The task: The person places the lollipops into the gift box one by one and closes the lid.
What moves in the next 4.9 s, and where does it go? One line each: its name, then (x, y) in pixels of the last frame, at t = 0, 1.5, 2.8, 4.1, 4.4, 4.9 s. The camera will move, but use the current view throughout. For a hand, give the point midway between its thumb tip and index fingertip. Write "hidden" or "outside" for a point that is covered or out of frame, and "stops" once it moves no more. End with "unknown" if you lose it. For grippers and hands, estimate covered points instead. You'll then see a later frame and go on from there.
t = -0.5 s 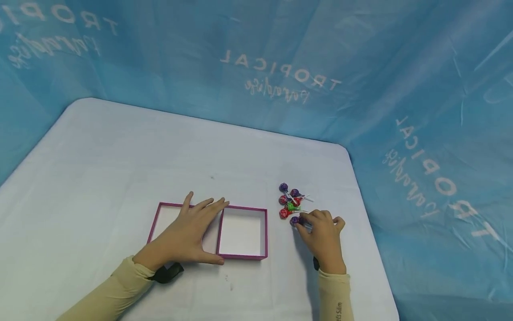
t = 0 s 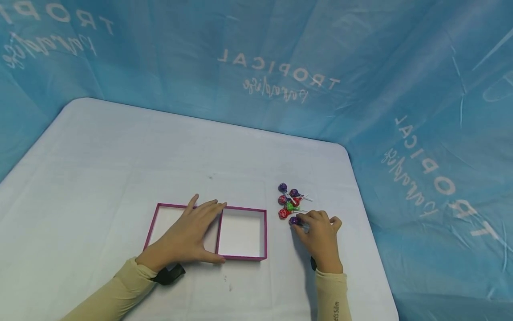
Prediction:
purple lollipop: (293, 221) (283, 211) (237, 227) hidden hidden hidden
right hand: (297, 222) (284, 212) (237, 228) (224, 249) stops

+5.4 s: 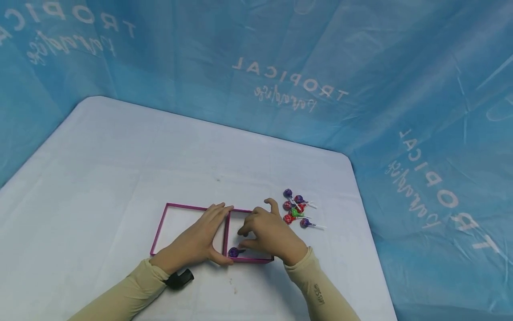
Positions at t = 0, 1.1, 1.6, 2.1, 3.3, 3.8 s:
right hand: (240, 242) (294, 216) (310, 216) (311, 221) (308, 225) (307, 220)

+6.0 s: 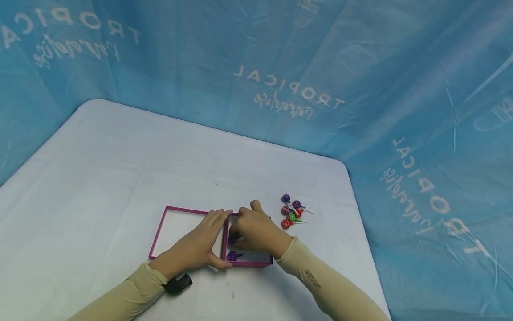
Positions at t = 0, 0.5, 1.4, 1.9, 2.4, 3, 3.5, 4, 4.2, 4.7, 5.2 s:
right hand: (234, 244) (232, 247) (231, 248) (245, 228) (261, 221) (287, 216) (290, 221) (291, 221) (290, 221) stops

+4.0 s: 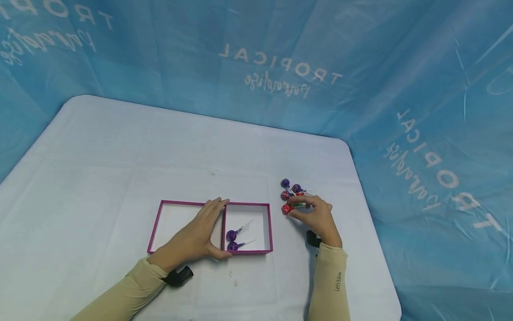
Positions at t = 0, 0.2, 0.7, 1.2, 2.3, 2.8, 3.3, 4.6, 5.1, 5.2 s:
red lollipop: (286, 209) (286, 209) (286, 210) (286, 210) (286, 207) (274, 202) (250, 211) (229, 224) stops
right hand: (290, 208) (289, 209) (288, 211) (287, 212) (287, 210) (275, 203) (251, 214) (229, 230) stops

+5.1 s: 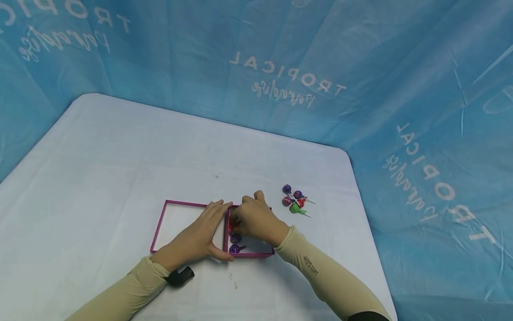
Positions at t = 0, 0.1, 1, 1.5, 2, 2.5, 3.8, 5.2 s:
right hand: (231, 230) (231, 230) (232, 232) (232, 230) (245, 212) (282, 201) (298, 206) (297, 207)

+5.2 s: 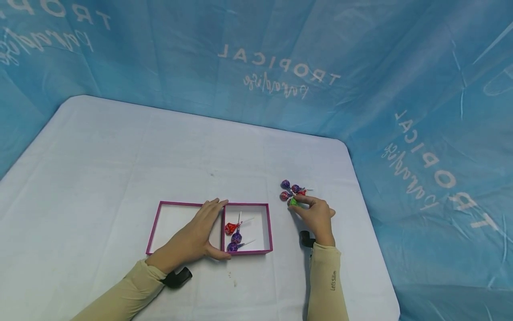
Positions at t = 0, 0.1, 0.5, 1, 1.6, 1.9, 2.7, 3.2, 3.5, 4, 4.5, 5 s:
green lollipop: (293, 202) (292, 202) (290, 199) (282, 194) (243, 209) (232, 217) (231, 219) stops
right hand: (294, 203) (294, 203) (291, 200) (282, 195) (243, 211) (232, 218) (228, 220) stops

